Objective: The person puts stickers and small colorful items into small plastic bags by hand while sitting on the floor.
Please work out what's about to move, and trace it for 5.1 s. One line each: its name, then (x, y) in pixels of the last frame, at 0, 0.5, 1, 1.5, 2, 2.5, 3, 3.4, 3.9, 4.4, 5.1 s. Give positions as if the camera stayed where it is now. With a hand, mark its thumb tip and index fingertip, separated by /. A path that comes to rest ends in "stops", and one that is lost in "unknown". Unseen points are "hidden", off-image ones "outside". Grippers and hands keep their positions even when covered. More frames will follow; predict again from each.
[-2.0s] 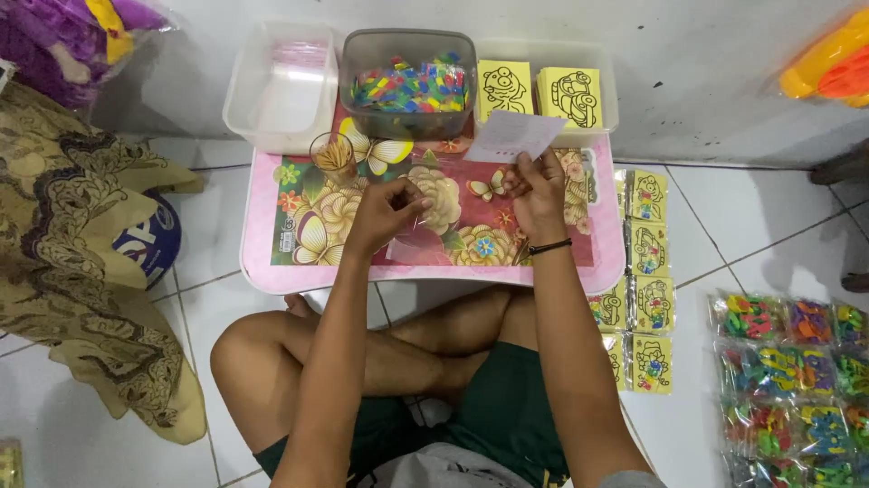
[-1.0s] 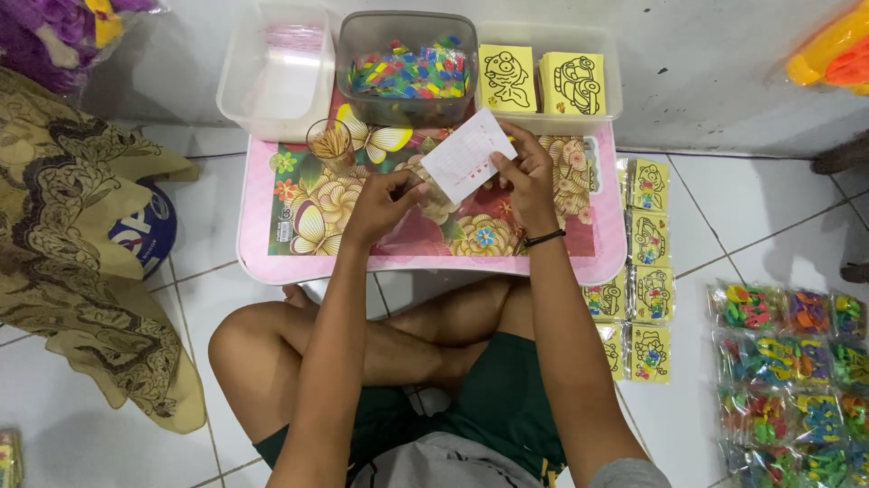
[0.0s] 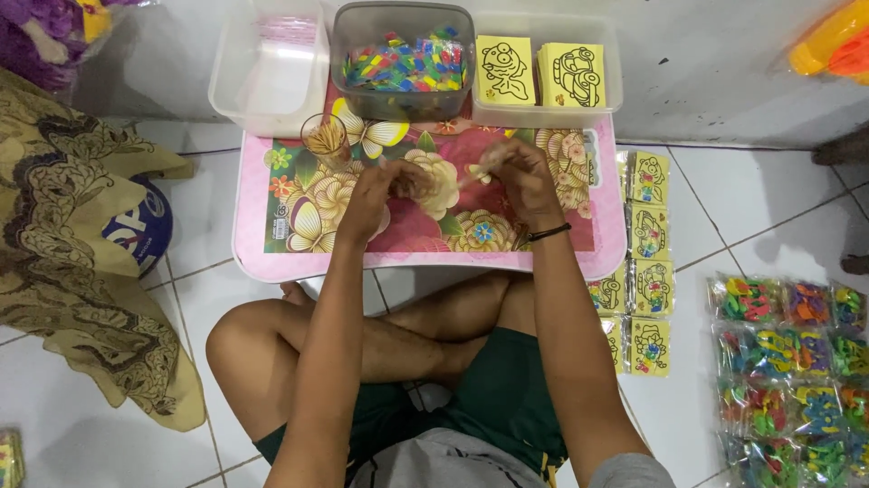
yellow tank picture card: (455, 176) (463, 173) (469, 160) (444, 174) (429, 177) (428, 167) (427, 161) (415, 155) (410, 164) stops
small clear plastic bag: (424, 183) (425, 191) (433, 189) (457, 168) (447, 173) (449, 164) (448, 159) (436, 148) (433, 158) stops
small bunch of colorful pieces: hidden hidden hidden hidden hidden hidden hidden hidden hidden (428, 47) (488, 160)
left hand: (389, 157)/(427, 172) (394, 162)/(412, 144) (421, 178)/(422, 154) (420, 182)/(416, 193) (421, 174)/(420, 159) (416, 178)/(414, 178) (412, 172)/(412, 173) (398, 167)/(402, 166) (397, 173)/(394, 176) stops
right hand: (493, 164)/(490, 158) (492, 164)/(481, 159) (490, 140)/(508, 137) (482, 148)/(495, 152) (463, 175)/(468, 158) (468, 163)/(474, 167) (481, 149)/(479, 160) (528, 130)/(519, 141) (435, 53)/(433, 41) (430, 45)/(427, 38) (499, 159)/(501, 144)

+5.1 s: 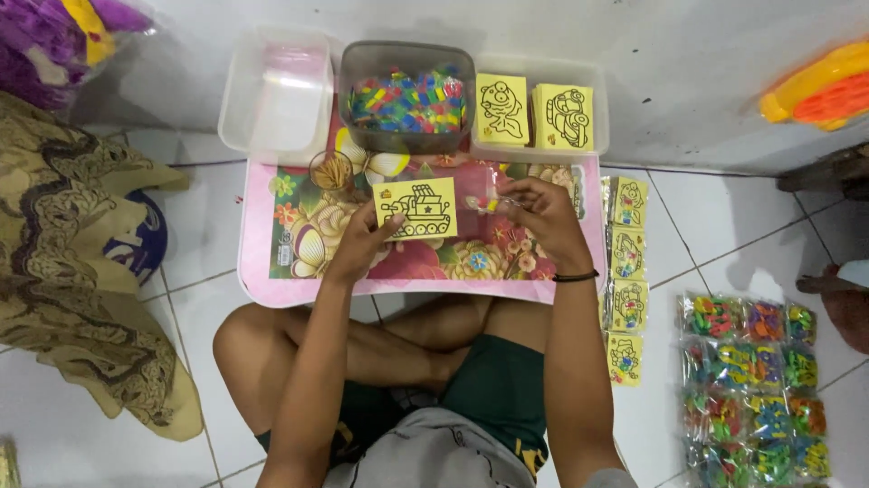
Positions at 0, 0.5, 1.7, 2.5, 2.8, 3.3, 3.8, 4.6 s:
yellow tank picture card: (415, 209) (431, 215) (431, 227) (416, 205) (442, 192) (431, 203) (417, 212) (416, 212)
small clear plastic bag: (436, 206) (447, 213) (442, 226) (424, 204) (456, 190) (452, 198) (435, 210) (429, 210)
small bunch of colorful pieces: (489, 205) (441, 202) (427, 218) (406, 194) (406, 196) stops
thin wooden stick: hidden hidden hidden hidden hidden (331, 178) (513, 161) (433, 201)
left hand: (404, 213)/(403, 211) (415, 222)/(419, 213) (407, 222)/(416, 229) (387, 198)/(400, 197) (387, 215)/(394, 199) (398, 210)/(404, 192) (389, 201)/(402, 204) (401, 213)/(408, 208)
right hand: (499, 206)/(500, 190) (465, 202)/(485, 192) (440, 218)/(445, 207) (414, 168)/(401, 149) (346, 202)/(340, 188) (343, 184)/(343, 181) (540, 167)/(541, 168) (439, 211)/(436, 204)

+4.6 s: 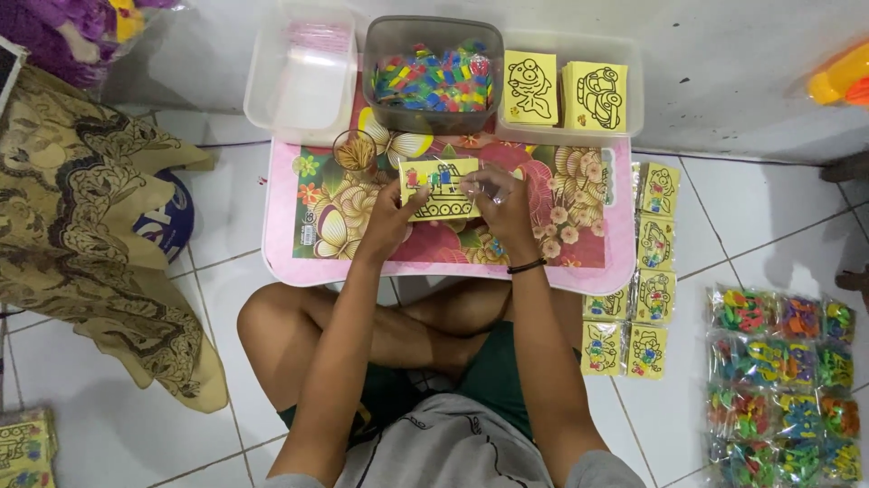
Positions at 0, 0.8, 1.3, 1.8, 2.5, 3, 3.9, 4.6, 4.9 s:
yellow tank picture card: (440, 188) (440, 189) (436, 184) (469, 194) (458, 226) (464, 223) (457, 206) stops
small clear plastic bag: (454, 187) (457, 186) (454, 182) (473, 188) (459, 210) (464, 221) (457, 206) stops
small bunch of colorful pieces: (433, 178) (432, 177) (425, 173) (462, 203) (464, 241) (472, 236) (465, 221) stops
left hand: (424, 189)/(432, 184) (429, 193)/(432, 180) (417, 189)/(423, 179) (441, 201)/(443, 187) (435, 197)/(431, 161) (430, 190)/(436, 190) (427, 185)/(429, 189) (428, 186)/(431, 197) (428, 186)/(430, 199)
right hand: (464, 188)/(461, 181) (510, 178)/(472, 183) (565, 188)/(520, 164) (503, 173)/(552, 145) (481, 196)/(482, 169) (481, 188)/(482, 197) (482, 189)/(482, 190) (484, 191)/(494, 169) (483, 191)/(493, 167)

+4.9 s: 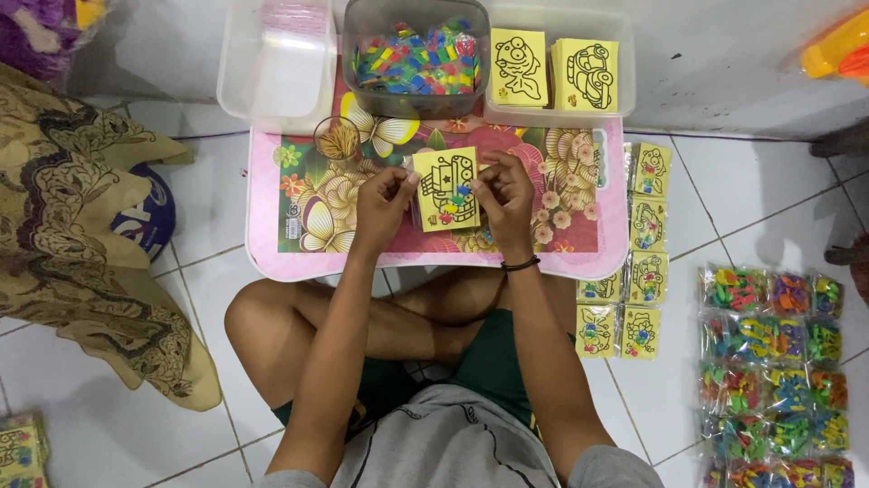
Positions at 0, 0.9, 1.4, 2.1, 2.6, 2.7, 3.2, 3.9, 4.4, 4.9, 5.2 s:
yellow tank picture card: (447, 188) (561, 202) (667, 311) (658, 322) stops
small clear plastic bag: (447, 188) (561, 202) (667, 311) (658, 322) stops
small bunch of colorful pieces: (455, 205) (567, 219) (670, 326) (663, 327) stops
left hand: (417, 174)/(419, 188) (419, 172)/(426, 185) (436, 181)/(437, 188) (432, 183)/(433, 188) (434, 181)/(436, 188) (435, 181)/(436, 188) (437, 181)/(437, 187) (441, 174)/(445, 185) (433, 174)/(440, 185) (421, 172)/(427, 172) (430, 175)/(438, 166)
right hand: (474, 178)/(483, 153) (590, 200)/(593, 197) (686, 303)/(686, 301) (618, 321)/(634, 309) (585, 301)/(615, 297) (583, 306)/(612, 297) (584, 306)/(612, 296) (626, 296)/(648, 284) (660, 158)/(688, 138) (337, 69)/(316, 50) (308, 75)/(298, 65)

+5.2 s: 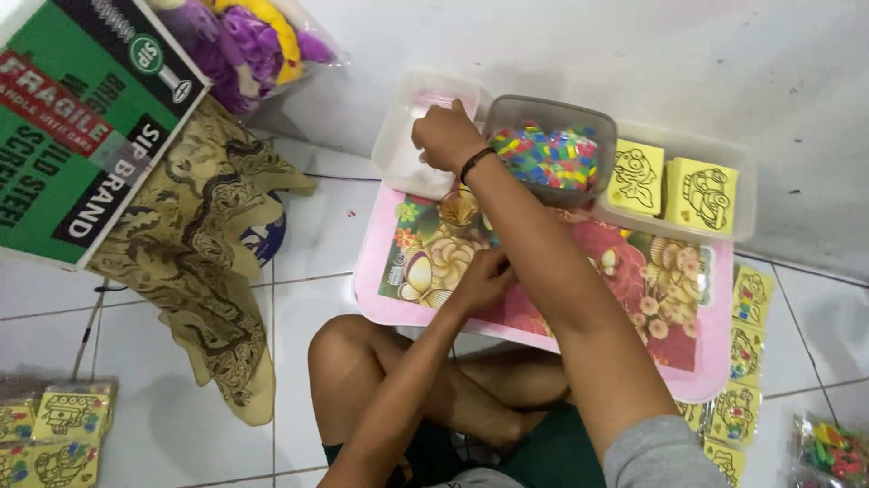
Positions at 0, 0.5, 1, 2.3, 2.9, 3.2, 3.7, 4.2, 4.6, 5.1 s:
small clear plastic bag: (424, 136) (431, 125) (507, 144) (561, 272) (564, 271) (563, 271) (562, 287) (558, 290) stops
yellow fish picture card: (635, 178) (635, 178) (635, 178) (635, 178) (635, 178) (635, 178) (635, 178) (638, 178) (679, 163) (658, 263)
left hand: (517, 267)/(527, 261) (519, 272)/(531, 262) (527, 258)/(538, 260) (548, 262)/(552, 265) (553, 273)/(551, 265) stops
right hand: (429, 158)/(424, 149) (434, 148)/(427, 145) (510, 143)/(511, 137) (577, 259)/(582, 245) (606, 240)/(598, 234) (581, 259)/(591, 231) (675, 204)/(677, 203) (640, 211)/(667, 206) (694, 190)/(711, 176) (694, 283)/(684, 253)

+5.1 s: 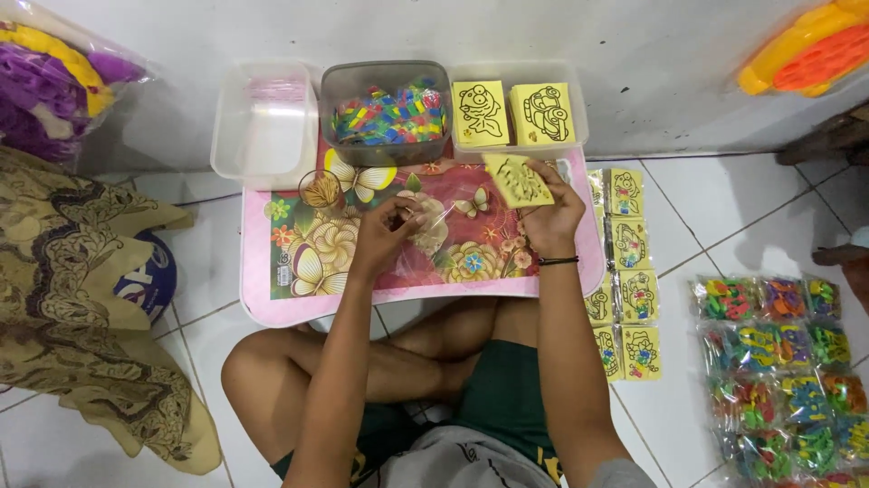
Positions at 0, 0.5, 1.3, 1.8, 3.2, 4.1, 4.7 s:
small clear plastic bag: (429, 230) (429, 229) (426, 234) (420, 239) (415, 215) (427, 225) (426, 214)
yellow fish picture card: (517, 180) (510, 168) (474, 184) (470, 191) (487, 190) (476, 200) (459, 201)
left hand: (424, 220)/(418, 210) (424, 221)/(418, 210) (424, 221)/(423, 213) (425, 220)/(426, 216) (376, 192)/(416, 196) (427, 222)/(429, 214) (419, 213)/(419, 198)
right hand: (549, 187)/(534, 163) (537, 175)/(543, 176) (502, 184)/(511, 176) (498, 182)/(504, 167) (507, 209)/(503, 198) (496, 195)/(509, 171) (489, 192)/(494, 179)

